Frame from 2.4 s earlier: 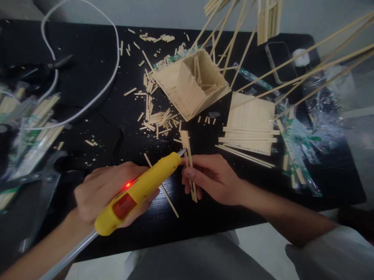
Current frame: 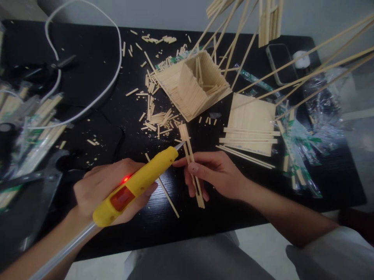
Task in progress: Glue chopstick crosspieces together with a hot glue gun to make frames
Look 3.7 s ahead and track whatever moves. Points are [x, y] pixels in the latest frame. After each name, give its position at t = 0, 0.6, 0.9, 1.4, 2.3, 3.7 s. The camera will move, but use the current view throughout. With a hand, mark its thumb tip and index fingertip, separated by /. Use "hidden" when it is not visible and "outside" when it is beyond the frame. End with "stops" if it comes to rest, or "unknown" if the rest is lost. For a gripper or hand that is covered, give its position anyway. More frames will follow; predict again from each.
right hand: [185, 165]/[172, 168] [183, 168]/[177, 168] [182, 173]/[187, 169] [179, 171]/[185, 165] [179, 174]/[178, 168] [183, 169]/[175, 166]

